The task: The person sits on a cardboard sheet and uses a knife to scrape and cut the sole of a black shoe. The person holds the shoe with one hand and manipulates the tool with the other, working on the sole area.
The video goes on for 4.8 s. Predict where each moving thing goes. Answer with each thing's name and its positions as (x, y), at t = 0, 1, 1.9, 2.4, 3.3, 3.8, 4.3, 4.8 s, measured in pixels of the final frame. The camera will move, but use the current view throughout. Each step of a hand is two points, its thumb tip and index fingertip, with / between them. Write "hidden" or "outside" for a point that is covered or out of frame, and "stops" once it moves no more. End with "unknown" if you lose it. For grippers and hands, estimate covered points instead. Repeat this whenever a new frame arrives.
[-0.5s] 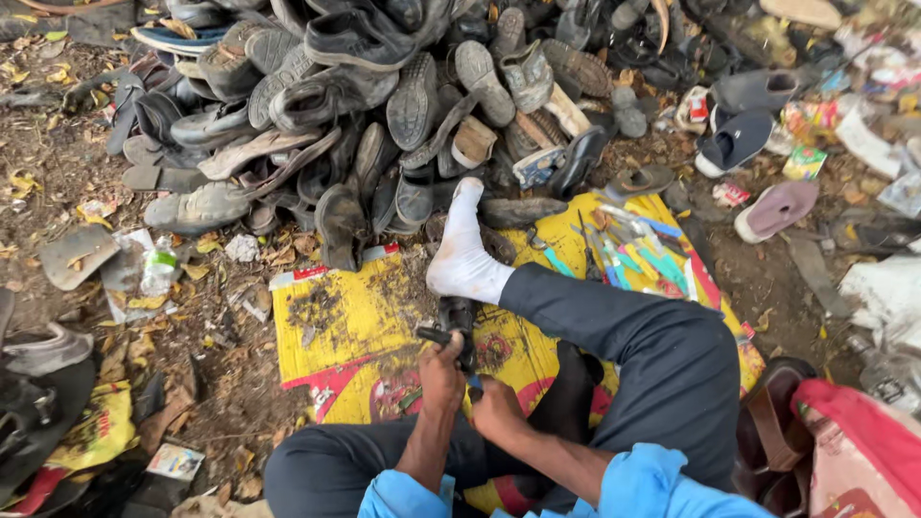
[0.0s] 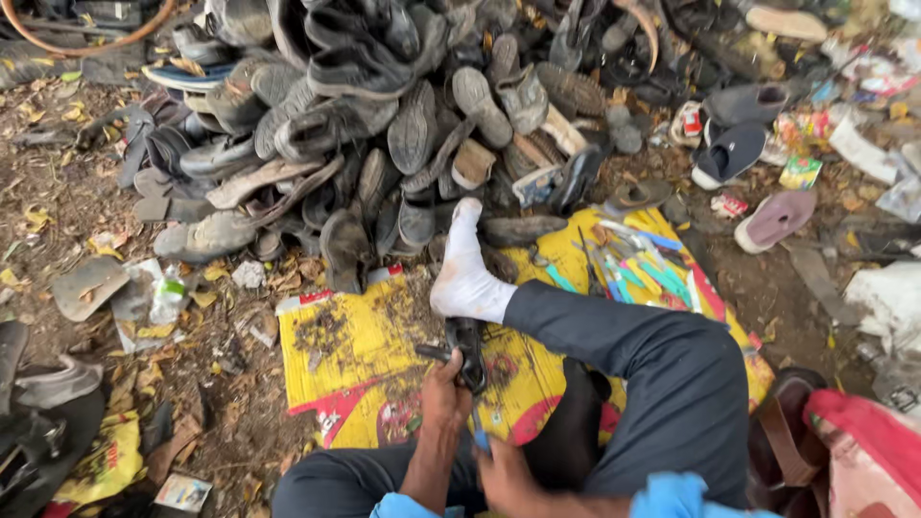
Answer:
blue-handled knife: (479, 432) (504, 376) (482, 351) (462, 359) (472, 346) (474, 358) (460, 353) (462, 386)
black shoe: (463, 350) (441, 338) (411, 333) (422, 335) (431, 326) (430, 334) (424, 339) (425, 350)
left hand: (457, 349)/(459, 351) (494, 360)/(496, 355) (462, 317)/(459, 314) (436, 319)/(438, 316) (456, 336)/(446, 334) (444, 338)/(437, 337) (435, 340)/(434, 338) (428, 344)/(421, 337)
right hand: (476, 432)/(477, 427) (507, 388)/(503, 392) (492, 367)/(491, 356) (479, 380)/(477, 376) (479, 356)/(479, 355) (486, 375)/(485, 366) (470, 368)/(469, 360) (467, 398)/(470, 395)

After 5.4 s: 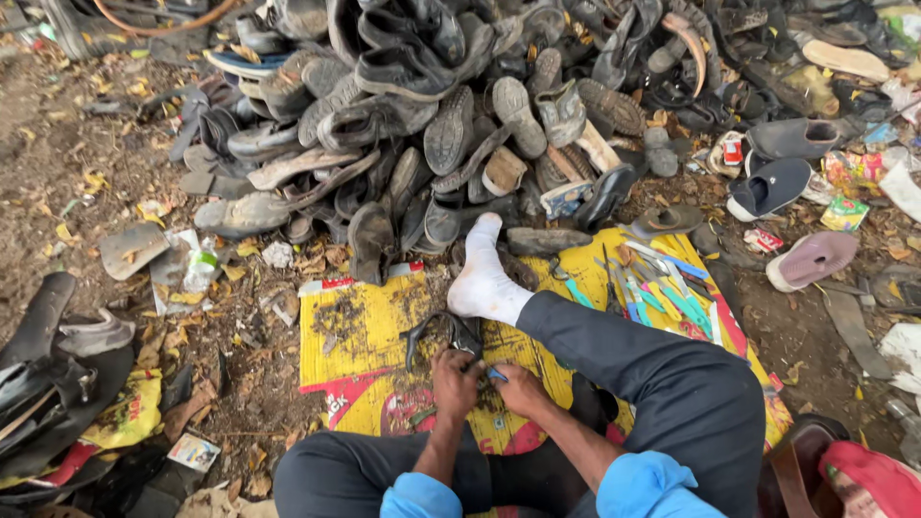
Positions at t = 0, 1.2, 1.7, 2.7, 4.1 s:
blue-handled knife: (495, 374) (494, 414) (460, 345) (464, 386) (494, 376)
black piece of shoe upper: hidden hidden (422, 341) (436, 389) (425, 345)
left hand: (480, 364)/(472, 359) (456, 352)/(455, 353) (454, 361)/(442, 366) (452, 395)/(441, 395) (421, 362)/(415, 367)
right hand: (493, 378)/(494, 374) (498, 434)/(502, 428) (479, 362)/(469, 344) (489, 401)/(468, 383) (510, 399)/(503, 374)

